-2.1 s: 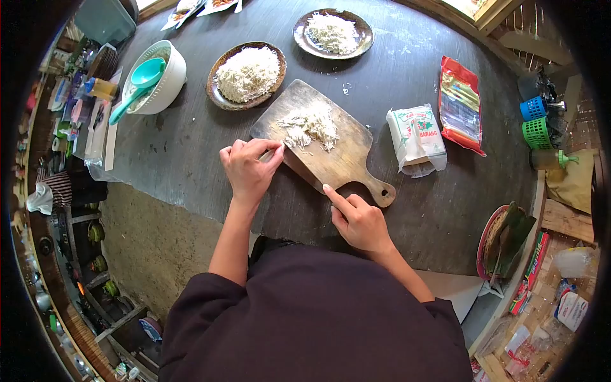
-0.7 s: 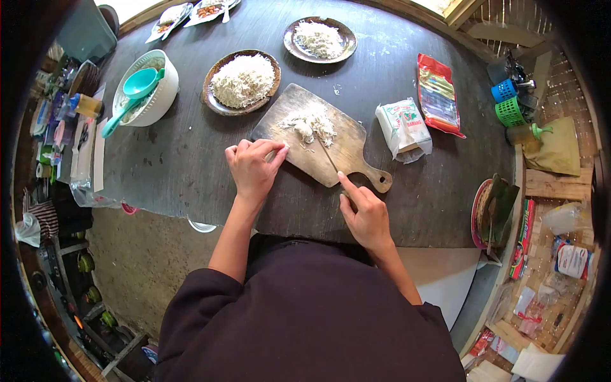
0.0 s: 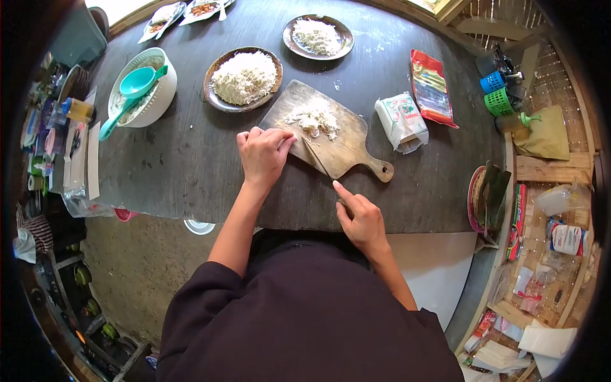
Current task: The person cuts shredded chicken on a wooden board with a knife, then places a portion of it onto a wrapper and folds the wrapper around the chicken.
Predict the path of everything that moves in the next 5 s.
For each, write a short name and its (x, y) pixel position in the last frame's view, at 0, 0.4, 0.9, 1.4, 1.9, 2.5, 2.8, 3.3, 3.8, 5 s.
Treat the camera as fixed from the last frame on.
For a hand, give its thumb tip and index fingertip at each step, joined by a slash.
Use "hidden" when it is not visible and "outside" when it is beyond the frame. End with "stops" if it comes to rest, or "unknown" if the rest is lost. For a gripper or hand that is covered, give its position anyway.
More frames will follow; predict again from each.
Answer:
kitchen knife: (322, 164) (331, 165) (320, 162) (317, 159) (320, 162) (315, 162) (310, 154) (316, 158) (309, 151) (316, 158)
right hand: (340, 205)/(336, 180) (351, 202)/(346, 178) (344, 198)/(336, 174) (343, 195)/(334, 171) (343, 196)/(337, 173) (337, 196)/(330, 173) (332, 190)/(325, 166) (338, 192)/(330, 170) (331, 185)/(323, 162) (339, 192)/(333, 169)

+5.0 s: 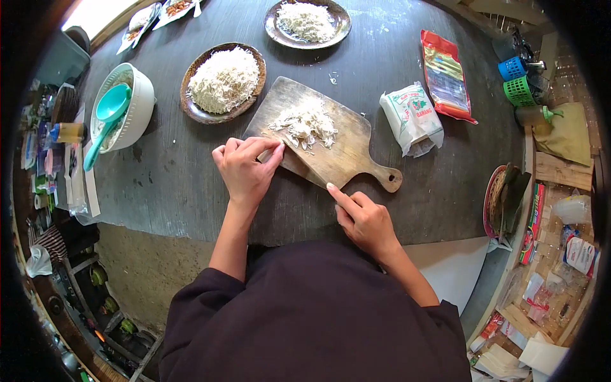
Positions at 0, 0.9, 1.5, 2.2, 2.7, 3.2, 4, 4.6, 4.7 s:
right hand: (338, 207)/(329, 184) (334, 205)/(324, 181) (336, 206)/(324, 183) (344, 214)/(335, 190) (330, 202)/(319, 177) (342, 212)/(334, 188) (341, 210)/(331, 187) (332, 201)/(320, 178) (329, 200)/(318, 176)

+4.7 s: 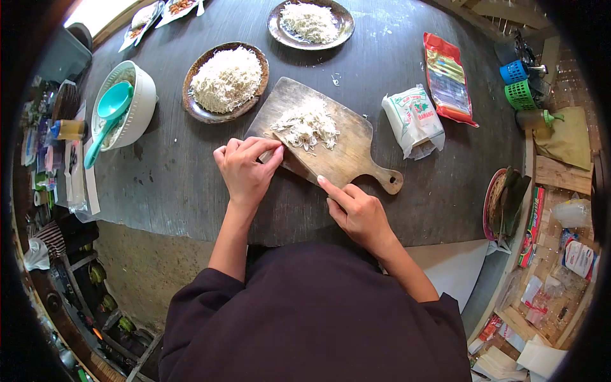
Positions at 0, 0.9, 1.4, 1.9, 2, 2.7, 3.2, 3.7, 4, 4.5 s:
kitchen knife: (303, 164) (303, 166) (317, 175) (301, 165) (303, 165) (307, 169) (315, 176) (304, 167) (308, 171) (308, 174)
right hand: (330, 201)/(319, 177) (331, 202)/(320, 178) (344, 213)/(334, 189) (331, 202)/(319, 177) (332, 202)/(319, 178) (334, 207)/(322, 182) (346, 214)/(335, 190) (331, 205)/(320, 180) (335, 207)/(324, 183) (335, 212)/(326, 187)

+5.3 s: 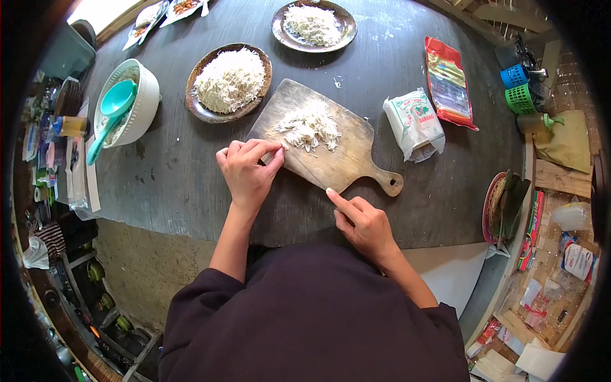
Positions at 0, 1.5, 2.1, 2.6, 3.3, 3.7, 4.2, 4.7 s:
kitchen knife: (311, 176) (301, 167) (309, 176) (305, 171) (300, 166) (314, 177) (301, 169) (313, 175)
right hand: (338, 213)/(328, 189) (329, 204)/(318, 180) (335, 213)/(325, 190) (334, 208)/(323, 184) (330, 205)/(317, 181) (340, 214)/(332, 191) (331, 206)/(319, 183) (338, 213)/(330, 189)

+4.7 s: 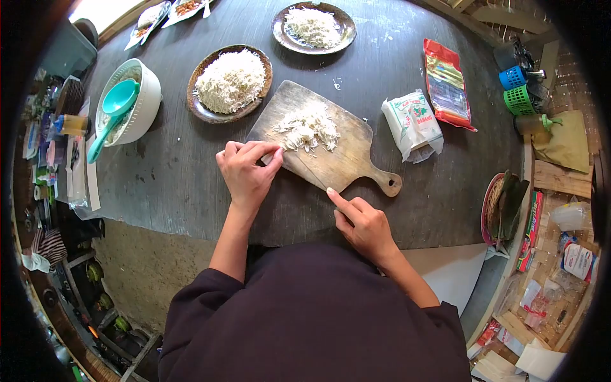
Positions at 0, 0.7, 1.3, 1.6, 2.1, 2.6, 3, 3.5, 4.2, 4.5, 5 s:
right hand: (337, 212)/(328, 189) (329, 210)/(319, 186) (337, 212)/(328, 188) (331, 212)/(320, 188) (337, 211)/(328, 188) (329, 209)/(318, 185) (339, 213)/(330, 190) (329, 207)/(318, 183) (333, 212)/(326, 189) (329, 212)/(318, 188) (334, 211)/(326, 185)

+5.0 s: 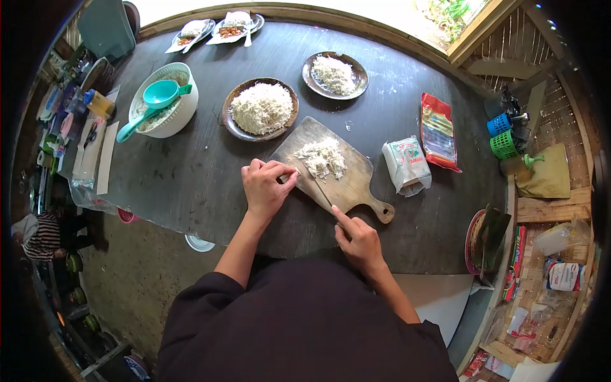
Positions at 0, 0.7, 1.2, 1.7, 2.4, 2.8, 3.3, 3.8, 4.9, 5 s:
kitchen knife: (325, 196) (311, 193) (315, 198) (315, 196) (310, 192) (319, 201) (309, 193) (324, 200) (316, 202) (315, 200)

